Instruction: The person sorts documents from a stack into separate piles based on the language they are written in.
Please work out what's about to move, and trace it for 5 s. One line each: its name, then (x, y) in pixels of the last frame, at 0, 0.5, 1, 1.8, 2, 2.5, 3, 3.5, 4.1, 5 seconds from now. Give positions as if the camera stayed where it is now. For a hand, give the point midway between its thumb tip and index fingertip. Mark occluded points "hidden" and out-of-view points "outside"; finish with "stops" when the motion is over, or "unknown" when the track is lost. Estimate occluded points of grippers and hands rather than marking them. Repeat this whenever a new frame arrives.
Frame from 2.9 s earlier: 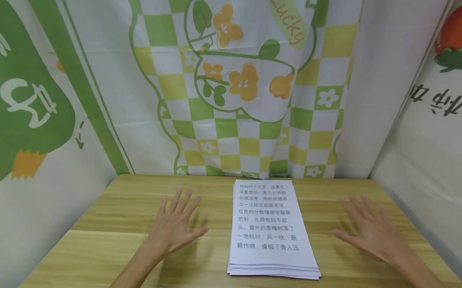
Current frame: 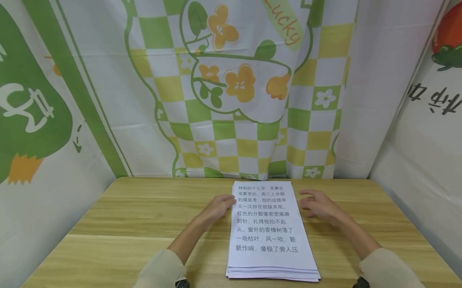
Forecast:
white sheet with Chinese text: (267, 221) (267, 220) (268, 220) (268, 218) (268, 219) (270, 219) (265, 220) (256, 220) (248, 222) (232, 221)
left hand: (229, 198) (231, 199) (231, 198) (231, 192) (230, 194) (231, 199) (226, 201) (217, 202) (211, 202) (196, 202)
right hand: (292, 197) (289, 198) (288, 198) (288, 195) (289, 195) (289, 196) (287, 196) (280, 198) (271, 201) (257, 201)

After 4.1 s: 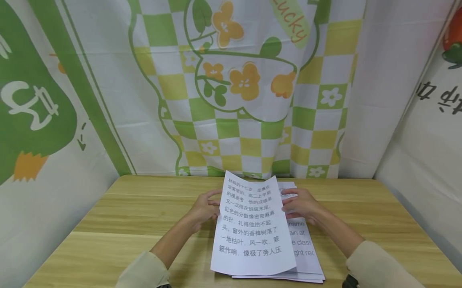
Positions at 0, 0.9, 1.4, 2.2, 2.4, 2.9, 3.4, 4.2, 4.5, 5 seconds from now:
white sheet with Chinese text: (252, 222) (236, 221) (226, 221) (206, 219) (202, 220) (194, 220) (189, 221) stops
left hand: (214, 201) (199, 201) (191, 200) (173, 199) (170, 199) (165, 199) (161, 199) (160, 201) (160, 201) (164, 202)
right hand: (275, 200) (261, 200) (253, 201) (234, 201) (231, 201) (223, 204) (219, 205) (217, 205) (217, 205) (223, 205)

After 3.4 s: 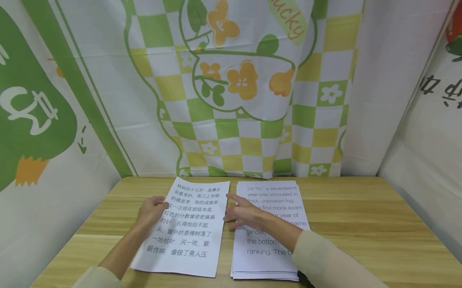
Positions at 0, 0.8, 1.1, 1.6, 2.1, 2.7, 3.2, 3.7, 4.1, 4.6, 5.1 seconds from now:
left hand: (161, 200) (160, 202) (160, 203) (164, 204) (168, 202) (200, 201) (216, 203) (225, 203) (229, 203) (232, 202) (233, 201)
right hand: (220, 206) (217, 205) (217, 206) (223, 206) (240, 199) (260, 203) (275, 200) (288, 200) (292, 199) (296, 194) (296, 194)

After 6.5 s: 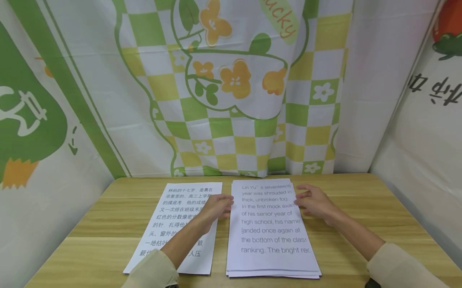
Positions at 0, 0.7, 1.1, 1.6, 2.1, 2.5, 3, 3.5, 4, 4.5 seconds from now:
white sheet with English text: (267, 221) (268, 220) (268, 219) (269, 219) (271, 218) (272, 217) (275, 218) (281, 220) (288, 221) (297, 222)
left hand: (227, 198) (230, 199) (229, 200) (229, 201) (230, 199) (231, 198) (234, 200) (239, 203) (245, 204) (254, 205)
right hand: (288, 193) (289, 193) (288, 195) (289, 196) (291, 198) (293, 198) (294, 199) (301, 201) (309, 202) (318, 202)

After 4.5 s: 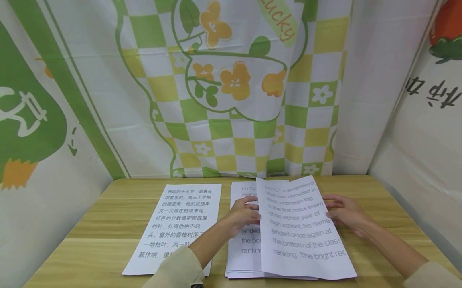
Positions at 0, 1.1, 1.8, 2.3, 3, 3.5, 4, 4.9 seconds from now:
white sheet with English text: (296, 223) (320, 224) (334, 222) (343, 222) (350, 223) stops
left hand: (253, 206) (276, 206) (290, 205) (300, 206) (307, 209) (310, 212) (311, 214) (300, 211)
right hand: (317, 203) (337, 204) (351, 202) (359, 202) (365, 204) (366, 202) (366, 202) (341, 198)

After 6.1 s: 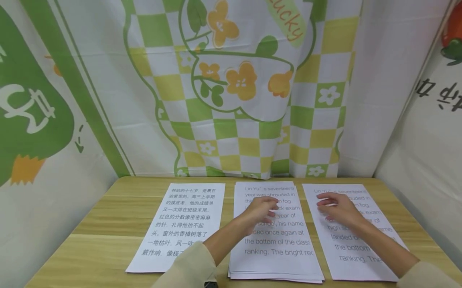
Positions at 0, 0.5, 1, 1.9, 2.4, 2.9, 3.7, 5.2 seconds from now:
left hand: (270, 201) (257, 200) (242, 197) (231, 195) stops
right hand: (310, 200) (302, 200) (299, 200) (298, 200) (297, 200) (298, 199) (295, 204) (296, 203)

